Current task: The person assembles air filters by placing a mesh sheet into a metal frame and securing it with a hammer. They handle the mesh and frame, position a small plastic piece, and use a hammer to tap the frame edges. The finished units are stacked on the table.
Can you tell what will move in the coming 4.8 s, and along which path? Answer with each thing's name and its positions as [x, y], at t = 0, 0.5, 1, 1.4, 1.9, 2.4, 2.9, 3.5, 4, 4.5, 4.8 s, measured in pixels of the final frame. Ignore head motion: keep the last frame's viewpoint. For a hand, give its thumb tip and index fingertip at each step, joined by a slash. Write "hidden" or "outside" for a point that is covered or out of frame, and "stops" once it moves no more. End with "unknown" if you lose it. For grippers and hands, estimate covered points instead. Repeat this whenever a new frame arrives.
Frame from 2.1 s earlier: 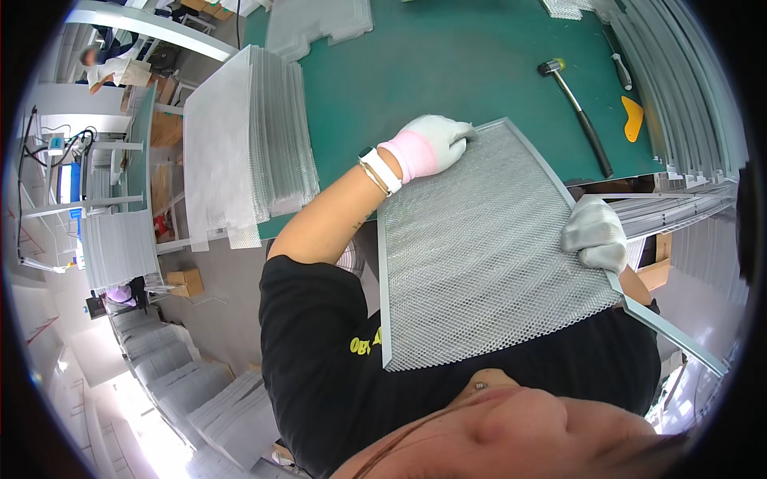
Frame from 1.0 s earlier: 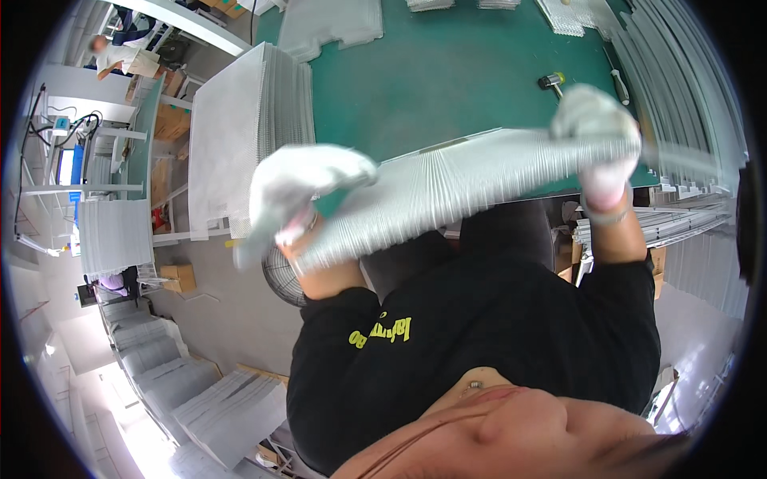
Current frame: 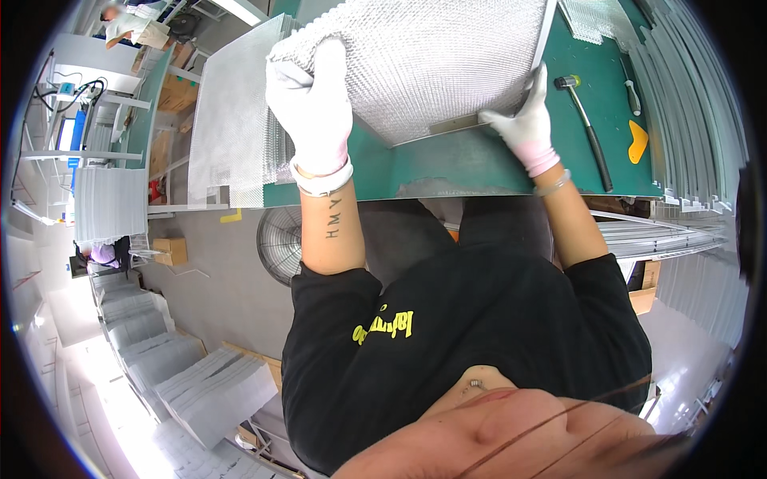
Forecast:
metal-framed mesh filter: [437, 66] [448, 68] [453, 63] [456, 89] [480, 210] [482, 224] [487, 224] [483, 227] [482, 228] [491, 200] [443, 80]
yellow plastic scraper: [638, 141] [638, 141] [638, 141] [638, 141] [638, 141] [638, 141] [633, 143] [502, 127] [493, 127] [622, 130] [628, 144]
left hand: [336, 46]/[317, 40] [334, 85]/[336, 76] [330, 83]/[334, 70] [334, 108]/[344, 96] [355, 279]/[385, 252] [396, 300]/[416, 289] [403, 308]/[421, 300] [402, 310]/[426, 302] [411, 310]/[431, 304] [411, 278]/[431, 251] [317, 97]/[316, 81]
right hand: [487, 107]/[535, 62] [584, 22]/[578, 10] unknown

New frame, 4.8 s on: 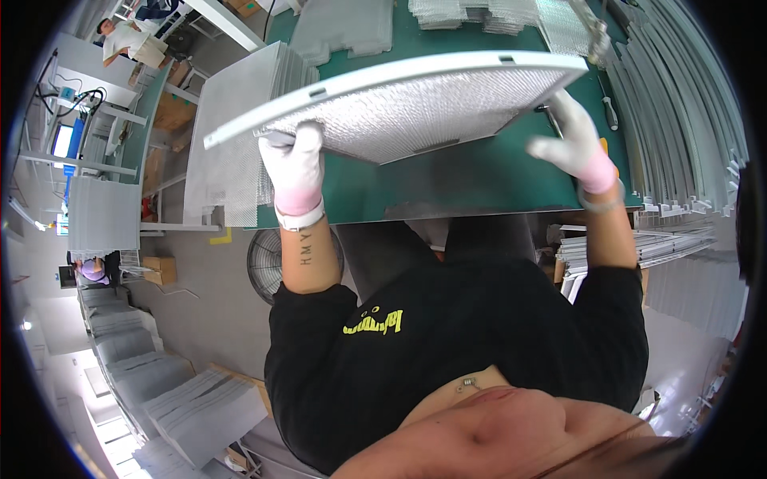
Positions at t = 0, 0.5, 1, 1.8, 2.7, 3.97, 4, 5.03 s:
metal-framed mesh filter: [425, 108] [435, 96] [428, 104] [399, 104] [396, 105] [399, 105] [402, 101] [410, 113]
mallet with black handle: [552, 122] [552, 122] [552, 122] [552, 122] [552, 122] [575, 155] [580, 154] [653, 154]
left hand: [312, 123]/[312, 108] [342, 126]/[338, 111] [336, 119]/[333, 107] [341, 77]/[288, 75] [320, 78]/[283, 63] [545, 117]/[564, 99] [543, 118]/[555, 100] [546, 142]/[526, 115]
right hand: [528, 136]/[528, 84] [522, 80]/[538, 36] [530, 59]/[479, 39] [441, 51]/[370, 42] [423, 52]/[365, 39] [581, 179]/[585, 160] [586, 182]/[589, 162] [655, 213]/[656, 164]

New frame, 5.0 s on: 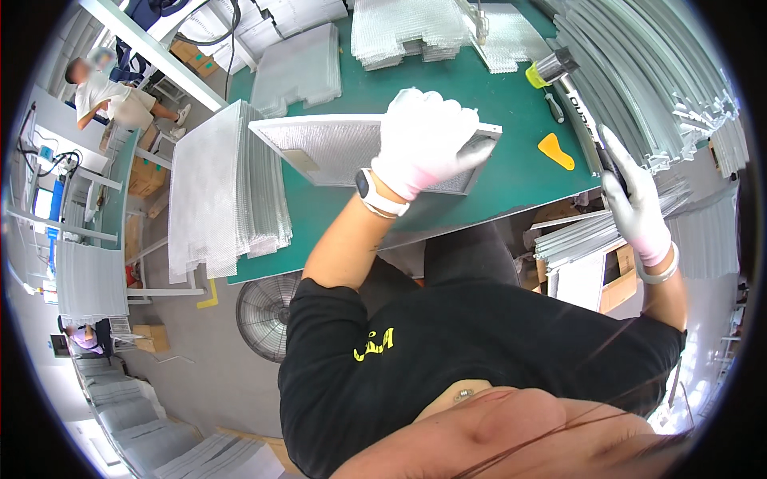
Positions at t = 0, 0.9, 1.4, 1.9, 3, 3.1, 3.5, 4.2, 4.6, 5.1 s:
metal-framed mesh filter: [360, 150] [363, 150] [364, 141] [366, 135] [342, 167] [335, 155] [394, 203] [442, 235] [465, 250] [479, 254]
mallet with black handle: [590, 126] [517, 162] stops
power drill with grey screw feeder: [473, 18] [487, 31] hidden hidden [411, 81] [409, 74] [452, 50] [434, 59] [416, 111] [401, 146]
left hand: [488, 147]/[463, 128] [490, 142]/[478, 150] [495, 121]/[485, 126] [496, 127]/[503, 112] [494, 138]/[490, 133] [492, 136]/[488, 126] [428, 277]/[421, 273] [423, 206]/[416, 194] [455, 242]/[447, 220] [473, 250]/[464, 223]
right hand: [608, 180]/[598, 135] [543, 11]/outside unknown

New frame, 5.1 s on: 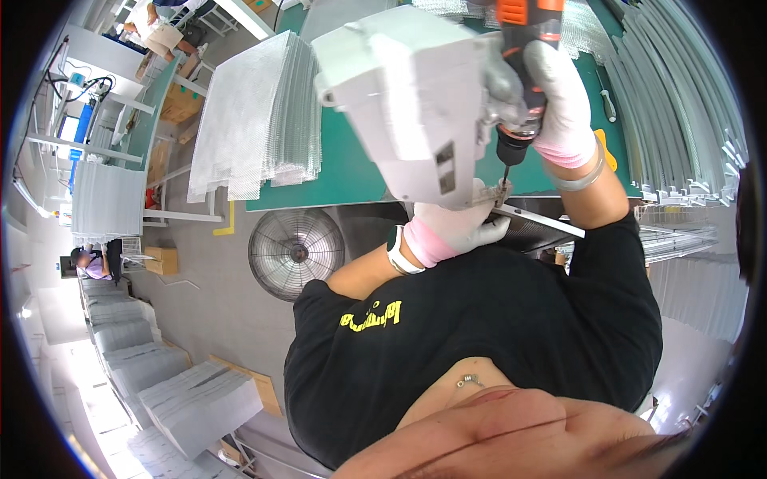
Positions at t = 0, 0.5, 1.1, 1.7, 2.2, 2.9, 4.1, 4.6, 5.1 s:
metal-framed mesh filter: [509, 225] [536, 241] [519, 230] [636, 291] [582, 300] [578, 292] [596, 266] [581, 209] [473, 150]
power drill with grey screw feeder: [455, 90] [501, 125] [576, 23] hidden hidden hidden hidden hidden hidden
left hand: [504, 219]/[500, 190] [506, 225]/[511, 196] [494, 204]/[502, 179] [554, 236]/[582, 225] [515, 233]/[540, 209] [502, 232]/[523, 207] [544, 298]/[607, 207] [505, 235]/[531, 147] [417, 198]/[387, 149]
right hand: [538, 43]/[490, 42] [585, 84]/[489, 42] unknown

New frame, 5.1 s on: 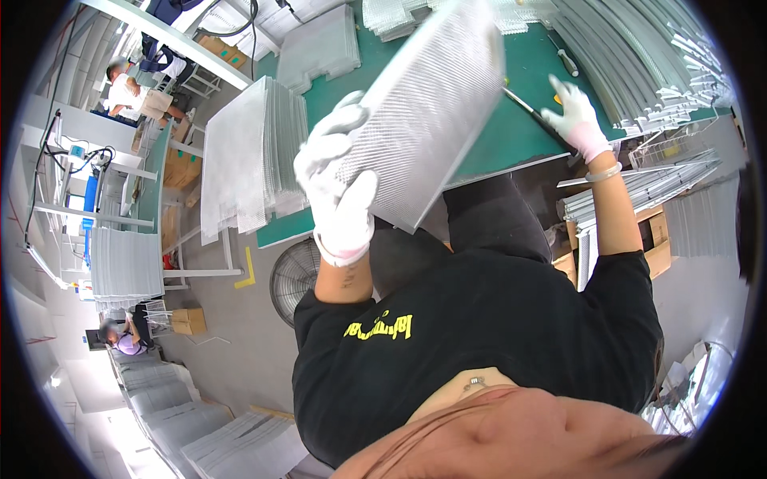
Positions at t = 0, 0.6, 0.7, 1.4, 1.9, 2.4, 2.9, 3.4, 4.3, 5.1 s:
metal-framed mesh filter: [419, 120] [422, 102] [412, 87] [385, 73] [389, 69] [381, 75] [448, 150] [644, 219] [602, 258] [607, 257]
stack of framed mesh filters: [619, 261] [619, 261] [619, 261] [619, 261] [619, 261] [619, 261] [619, 261] [619, 261] [619, 261] [647, 249]
mallet with black handle: [531, 111] [548, 127] [539, 128] [529, 114] [557, 63] [562, 97] [550, 104] [541, 110] stops
left hand: [386, 176]/[347, 139] [441, 93]/[442, 67] [442, 79]/[441, 57] [469, 59]/[465, 50] [496, 57]/[468, 20] [490, 64]/[463, 26] [258, 142]/[325, 160] [442, 99]/[486, 84] [480, 151]/[499, 155] [481, 150]/[500, 156]
right hand: [547, 110]/[554, 79] [537, 145]/[538, 128] [532, 147]/[531, 131] [525, 126]/[514, 116] [595, 79]/[578, 32] [577, 120]/[563, 84] [542, 140]/[543, 116] [650, 286]/[642, 277] [594, 291]/[588, 300] [603, 285]/[600, 281]

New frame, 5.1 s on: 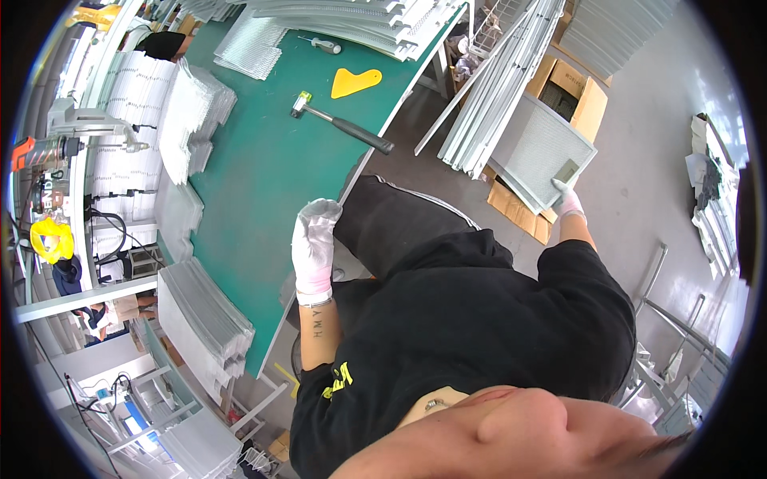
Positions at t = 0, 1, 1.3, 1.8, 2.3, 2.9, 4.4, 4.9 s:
stack of framed mesh filters: [533, 158] [271, 218] [241, 203] [248, 212] [261, 205] [221, 213] [212, 202] [211, 204]
mallet with black handle: [338, 122] [338, 122] [338, 122] [338, 122] [338, 122] [338, 122] [88, 179] [127, 194]
left hand: [297, 218]/[320, 202] [226, 293]/[190, 282] [211, 289]/[187, 286] [226, 296]/[190, 280] [271, 292]/[239, 292] [246, 272]/[222, 270] [220, 188]/[170, 194] [220, 186]/[167, 192]
right hand: [555, 177]/[550, 174] [404, 154]/[403, 141] [302, 140]/[291, 120] [293, 128]/[279, 99] [209, 134]/[207, 136] [178, 223]/[171, 214] [192, 181]/[162, 162] [199, 183]/[146, 164]

